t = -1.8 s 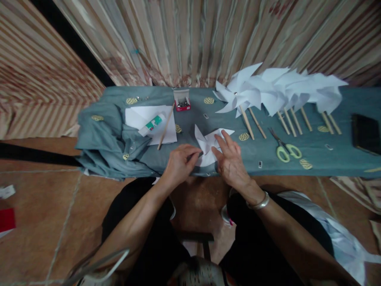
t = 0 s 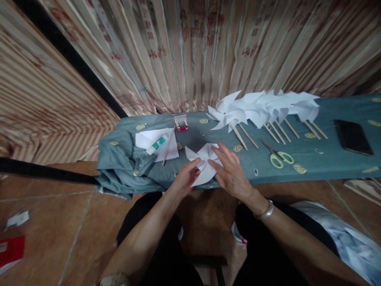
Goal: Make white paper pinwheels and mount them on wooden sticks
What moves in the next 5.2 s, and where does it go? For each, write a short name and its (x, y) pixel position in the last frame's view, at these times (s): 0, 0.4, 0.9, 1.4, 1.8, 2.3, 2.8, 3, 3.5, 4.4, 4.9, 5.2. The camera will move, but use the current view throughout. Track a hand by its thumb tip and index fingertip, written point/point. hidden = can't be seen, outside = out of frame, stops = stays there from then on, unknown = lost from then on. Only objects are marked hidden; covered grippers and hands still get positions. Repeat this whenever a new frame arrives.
white paper pinwheel head: (205, 161) (203, 162) (205, 160) (205, 159) (205, 160) (204, 160) (206, 161) (205, 161) (205, 161) (208, 161) (210, 158) (211, 155)
left hand: (202, 159)/(205, 161) (206, 164)/(202, 162) (209, 162)/(205, 159) (208, 162)/(204, 158) (207, 162)/(204, 157) (207, 161)/(203, 157) (210, 165)/(206, 160) (208, 163)/(205, 159) (209, 162)/(205, 159) (211, 163)/(208, 159) (213, 159)/(210, 157) (213, 156)/(209, 153)
right hand: (216, 171)/(206, 163) (211, 175)/(203, 162) (214, 176)/(204, 160) (213, 177)/(203, 160) (212, 178)/(202, 160) (211, 178)/(201, 160) (211, 179)/(203, 159) (211, 179)/(203, 160) (206, 183)/(202, 160) (214, 168)/(205, 156) (213, 160)/(212, 159) (215, 156)/(211, 154)

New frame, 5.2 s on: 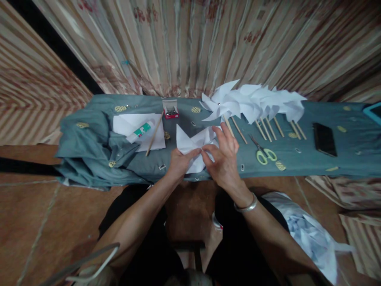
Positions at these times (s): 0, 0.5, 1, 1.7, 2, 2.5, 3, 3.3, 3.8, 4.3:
white paper pinwheel head: (201, 149) (203, 148) (206, 158) (203, 164) (203, 164) (202, 160) (199, 152) (200, 151) (200, 148) (201, 151)
left hand: (204, 150)/(199, 147) (205, 148)/(200, 146) (205, 160)/(202, 153) (203, 166)/(203, 157) (203, 165)/(202, 157) (204, 159)/(200, 155) (201, 152)/(196, 149) (202, 151)/(197, 149) (190, 149)/(182, 135) (194, 160)/(199, 157)
right hand: (205, 151)/(201, 148) (208, 147)/(231, 120) (207, 154)/(233, 124) (203, 162)/(220, 133) (204, 162)/(224, 132) (205, 163)/(228, 133) (212, 158)/(224, 138) (208, 157)/(213, 145) (206, 152)/(211, 142) (217, 153)/(222, 137)

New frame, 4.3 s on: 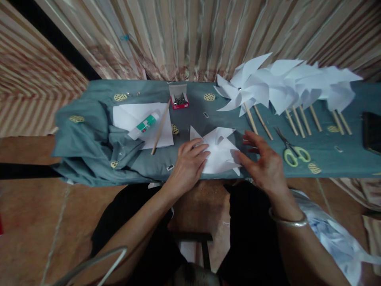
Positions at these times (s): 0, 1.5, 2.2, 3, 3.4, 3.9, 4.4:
right hand: (236, 152)/(244, 132) (220, 153)/(219, 151) (217, 152)/(217, 151) (226, 154)/(218, 144) (224, 157)/(214, 148) stops

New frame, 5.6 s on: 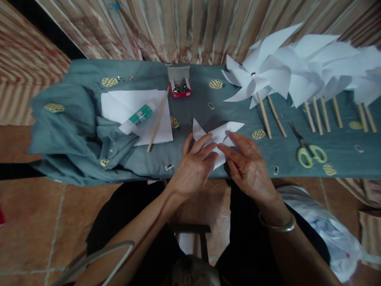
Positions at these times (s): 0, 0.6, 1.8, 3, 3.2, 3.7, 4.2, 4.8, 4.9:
left hand: (215, 161)/(218, 159) (210, 157)/(220, 151) (207, 157)/(215, 154) (212, 157)/(217, 155) stops

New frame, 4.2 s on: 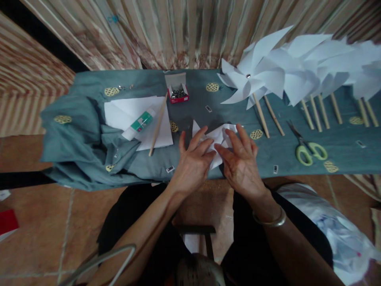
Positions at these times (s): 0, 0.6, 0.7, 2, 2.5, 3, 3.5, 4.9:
white paper pinwheel head: (215, 145) (215, 145) (215, 146) (217, 148) (216, 148) (217, 152) (217, 152) (217, 149)
left hand: (211, 158)/(217, 157) (212, 158)/(219, 156) (211, 158)/(219, 156) (199, 149)/(204, 135) (201, 145)/(185, 128) (223, 154)/(212, 140) (219, 156)/(211, 149) (222, 152)/(211, 143)
right hand: (223, 156)/(212, 146) (224, 156)/(209, 144) (223, 156)/(208, 144) (223, 163)/(215, 153) (221, 158)/(214, 154) (223, 163)/(214, 154) (224, 168)/(216, 156) (225, 169)/(218, 155)

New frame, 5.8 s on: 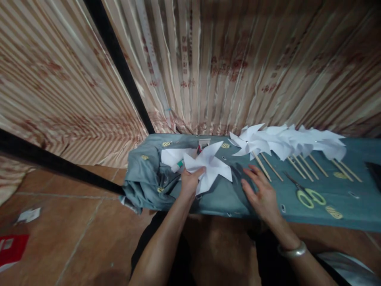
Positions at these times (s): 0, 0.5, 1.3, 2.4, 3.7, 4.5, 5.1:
white paper pinwheel head: (208, 166) (177, 157) (179, 157) (181, 158) (181, 159) (208, 161) (212, 163)
small metal thumbtack: hidden hidden hidden (208, 145) (209, 148) (241, 173) (237, 181)
left hand: (208, 168)/(201, 164) (178, 159)/(172, 157) (179, 160)/(173, 156) (181, 160)/(176, 156) (182, 160)/(177, 156) (210, 162)/(201, 153) (214, 164)/(206, 156)
right hand: (242, 180)/(240, 170) (208, 148)/(206, 149) (204, 146)/(203, 146) (209, 144)/(209, 148) (213, 149)/(211, 151) (244, 177)/(239, 173) (241, 184)/(236, 179)

